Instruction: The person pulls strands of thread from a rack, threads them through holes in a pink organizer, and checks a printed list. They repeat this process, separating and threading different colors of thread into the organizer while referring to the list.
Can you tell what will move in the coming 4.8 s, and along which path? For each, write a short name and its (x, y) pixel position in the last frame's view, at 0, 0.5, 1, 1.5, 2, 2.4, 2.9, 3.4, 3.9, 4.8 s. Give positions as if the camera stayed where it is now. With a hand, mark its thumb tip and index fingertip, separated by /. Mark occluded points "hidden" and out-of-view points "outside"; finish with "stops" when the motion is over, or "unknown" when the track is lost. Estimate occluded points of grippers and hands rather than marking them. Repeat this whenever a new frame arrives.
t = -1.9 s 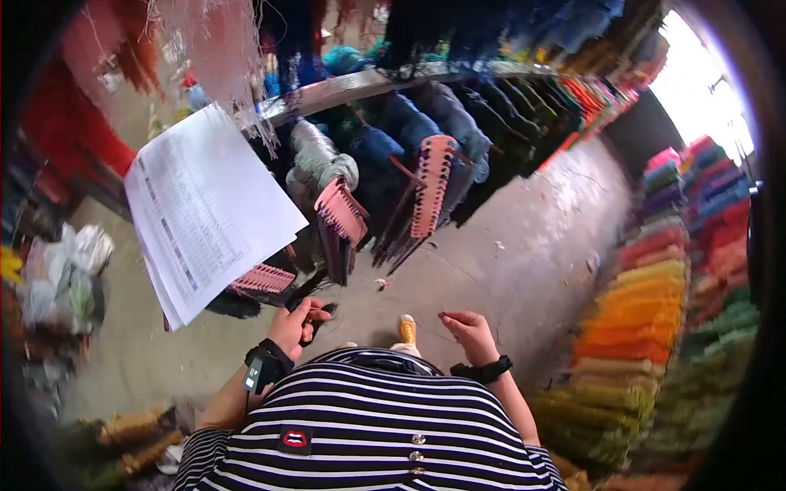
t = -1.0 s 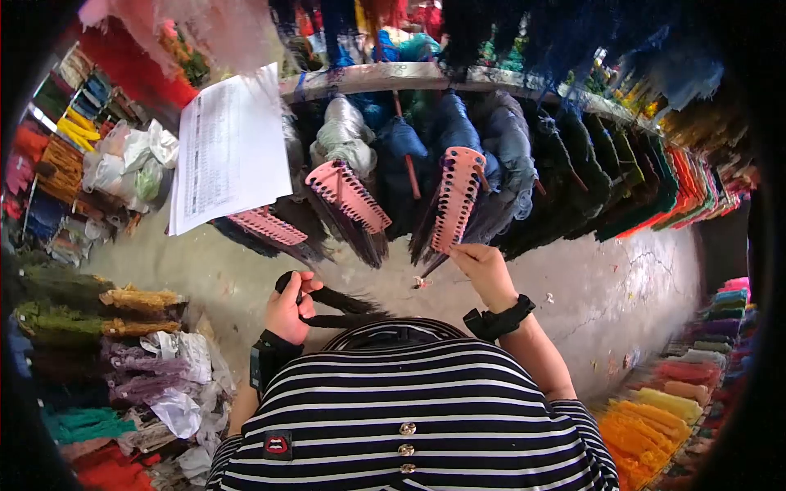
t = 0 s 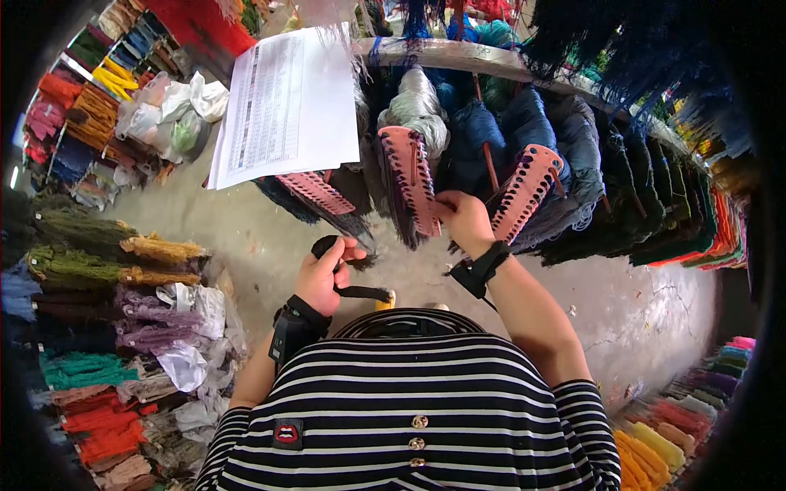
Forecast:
black thread bundle: (327, 247) (361, 262) (371, 266) (348, 250) (353, 243) (362, 252) (364, 253) (362, 247) (365, 249) (378, 238)
pink thread organizer: (410, 179) (413, 219) (410, 223) (408, 231) (409, 231) (408, 231) (394, 233) (390, 230) stops
thin black thread strand: hidden hidden hidden hidden hidden (453, 265) (401, 263) stops
left hand: (337, 240)/(349, 243) (382, 272)/(386, 265) (398, 280)/(397, 269) (379, 265)/(379, 258) (383, 263)/(383, 245) (391, 270)/(391, 257) (391, 267)/(395, 253) (387, 264)/(391, 233) (387, 265)/(394, 238) (403, 262)/(406, 247)
right hand: (436, 207)/(439, 202) (436, 237)/(431, 240) (434, 240)/(428, 244) (432, 280)/(439, 293) (439, 277)/(447, 295) (455, 272)/(451, 277) (409, 271)/(414, 270) (405, 267)/(415, 268) (402, 263)/(416, 269) (401, 262)/(416, 266)

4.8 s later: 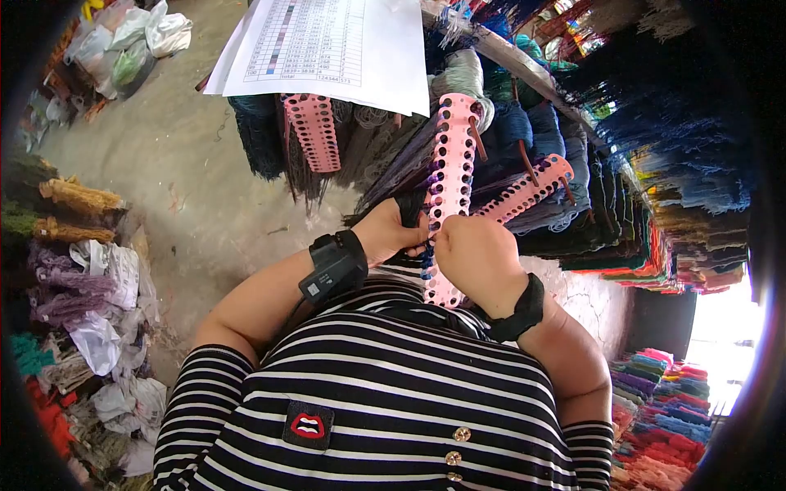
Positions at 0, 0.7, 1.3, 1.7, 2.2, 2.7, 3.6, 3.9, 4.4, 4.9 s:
black thread bundle: (408, 206) (406, 208) (405, 209) (405, 209) (404, 209) (401, 209) (399, 209) (373, 198) (392, 199) (419, 211)
pink thread organizer: (451, 196) (451, 195) (451, 194) (451, 196) (451, 197) (450, 197) (451, 196) (455, 195) (463, 197) (468, 199)
thin black thread strand: (432, 238) (447, 234) (441, 235) (448, 236) (448, 237) (448, 233) (446, 231) (448, 238) (448, 239) hidden
left hand: (434, 236)/(440, 221) (434, 235)/(439, 208) (432, 235)/(437, 209) (432, 237)/(440, 207) (431, 237)/(440, 203) (432, 233)/(434, 205) (429, 237)/(431, 200) (401, 224)/(406, 198) (421, 228)/(427, 207) (441, 255)/(457, 214)
right hand: (442, 236)/(451, 242) (447, 237)/(455, 232) (442, 239)/(447, 232) (445, 238)/(450, 228) (445, 238)/(449, 227) (450, 235)/(464, 212) (446, 234)/(459, 216) (461, 240)/(465, 225) (472, 246)/(468, 229) (483, 227)/(480, 223)

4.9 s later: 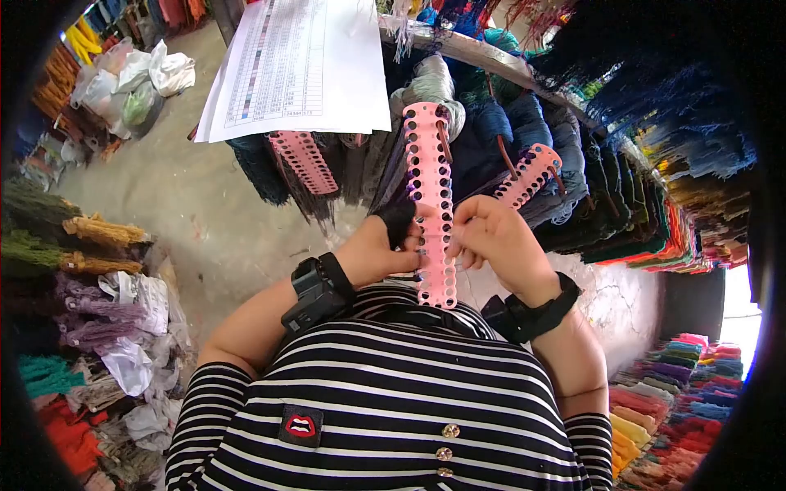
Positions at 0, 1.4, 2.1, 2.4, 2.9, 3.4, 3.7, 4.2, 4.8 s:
black thread bundle: (395, 220) (278, 290) (269, 244) (270, 240) (362, 248) (404, 265) (403, 256) (407, 231) (389, 232)
pink thread organizer: (431, 203) (424, 178) (423, 157) stops
pink thread organizer: (524, 182) (524, 182) (519, 193) (511, 192) (513, 229) (530, 253) (510, 302) (559, 233) (540, 169)
left hand: (421, 260)/(434, 218) (267, 266)/(286, 256) (268, 227)/(288, 228) (268, 225)/(285, 223) (379, 250)/(388, 251) (426, 289)/(438, 278) (423, 285)/(425, 278) (431, 241)/(439, 232) (400, 236)/(418, 225)
right hand: (455, 227)/(455, 225) (441, 212)/(441, 206) (496, 226)/(501, 219) (505, 214)/(514, 210) (520, 237)/(513, 234) (517, 267)/(516, 267) (513, 286)/(514, 260) (545, 247)/(545, 255) (521, 228)/(532, 218)

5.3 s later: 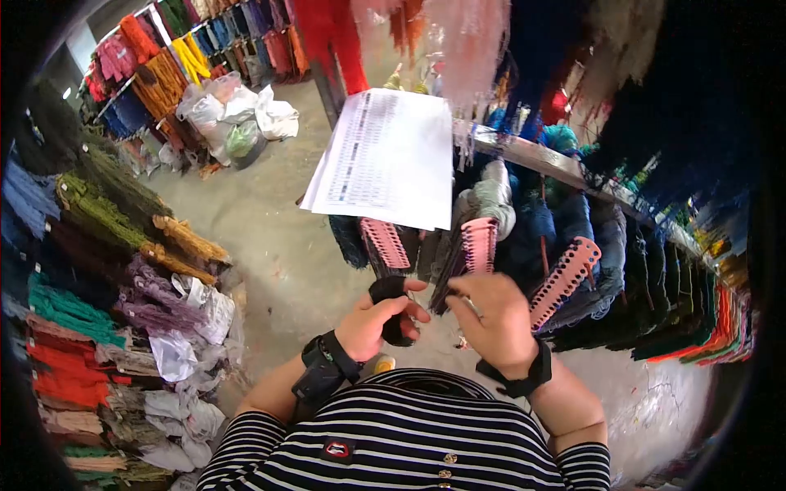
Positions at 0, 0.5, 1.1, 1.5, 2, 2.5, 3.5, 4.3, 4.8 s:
black thread bundle: (388, 292) (303, 240) (299, 214) (300, 215) (299, 213) (300, 213) (365, 322) (528, 381) (512, 367)
left hand: (404, 297)/(419, 287) (301, 203)/(314, 212) (318, 205)/(315, 215) (319, 210)/(315, 220) (319, 207)/(317, 218) (320, 207)/(317, 217) (387, 343)/(401, 305) (539, 393)/(551, 366) (528, 381)/(543, 358)
right hand: (461, 300)/(459, 282) (453, 199)/(447, 187) (492, 139)/(489, 128) (490, 140)/(490, 125) (487, 143)/(490, 127) (487, 144)/(489, 128) (400, 333)/(396, 327) (558, 386)/(547, 387) (536, 378)/(526, 373)

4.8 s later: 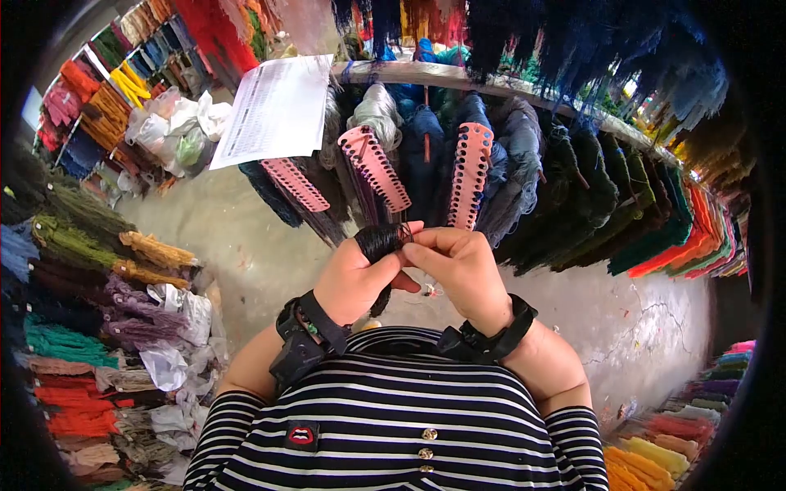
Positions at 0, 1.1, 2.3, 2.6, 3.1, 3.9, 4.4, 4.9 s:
black thread bundle: (379, 241) (348, 234) (337, 237) (332, 237) (349, 249) (353, 249) (353, 249) (348, 243)
left hand: (400, 253)/(419, 229) (367, 250)/(385, 218) (355, 228)/(380, 238) (348, 247)/(370, 225) (372, 266)/(390, 230) (375, 264)/(393, 231) (374, 265)/(394, 231) (369, 244)/(389, 240)
right hand: (412, 250)/(405, 250) (384, 236)/(379, 246) (384, 240)/(380, 250) (427, 213)/(410, 220) (381, 249)/(380, 261) (383, 253)/(380, 263) (387, 253)/(391, 269) (388, 250)/(376, 245)

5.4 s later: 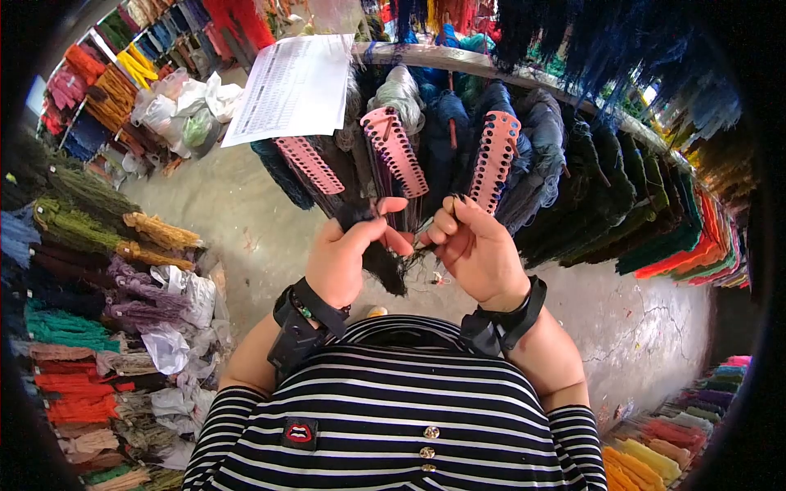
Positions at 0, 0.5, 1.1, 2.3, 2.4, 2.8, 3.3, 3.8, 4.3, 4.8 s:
black thread bundle: (357, 217) (386, 227) (385, 225) (388, 227) (388, 227) (365, 215) (389, 228) stops
small bunch of black strands: (456, 204) (432, 218) (428, 221) (434, 223) (435, 224) (449, 209) (430, 222) (435, 218) (434, 219) (429, 221)
left hand: (378, 220)/(400, 203) (406, 242)/(422, 207) (406, 249)/(425, 208) (412, 245)/(430, 213) (411, 239)/(430, 213) (386, 212)/(409, 201) (407, 252)/(428, 211) (408, 239)/(426, 207) (407, 240)/(429, 210) (410, 245)/(426, 207)
right hand: (457, 204)/(446, 211) (416, 223)/(411, 235) (411, 226)/(410, 241) (418, 230)/(422, 248) (417, 230)/(420, 246) (433, 206)/(426, 215) (412, 227)/(413, 244) (422, 226)/(426, 246) (420, 228)/(421, 242) (412, 225)/(411, 240)

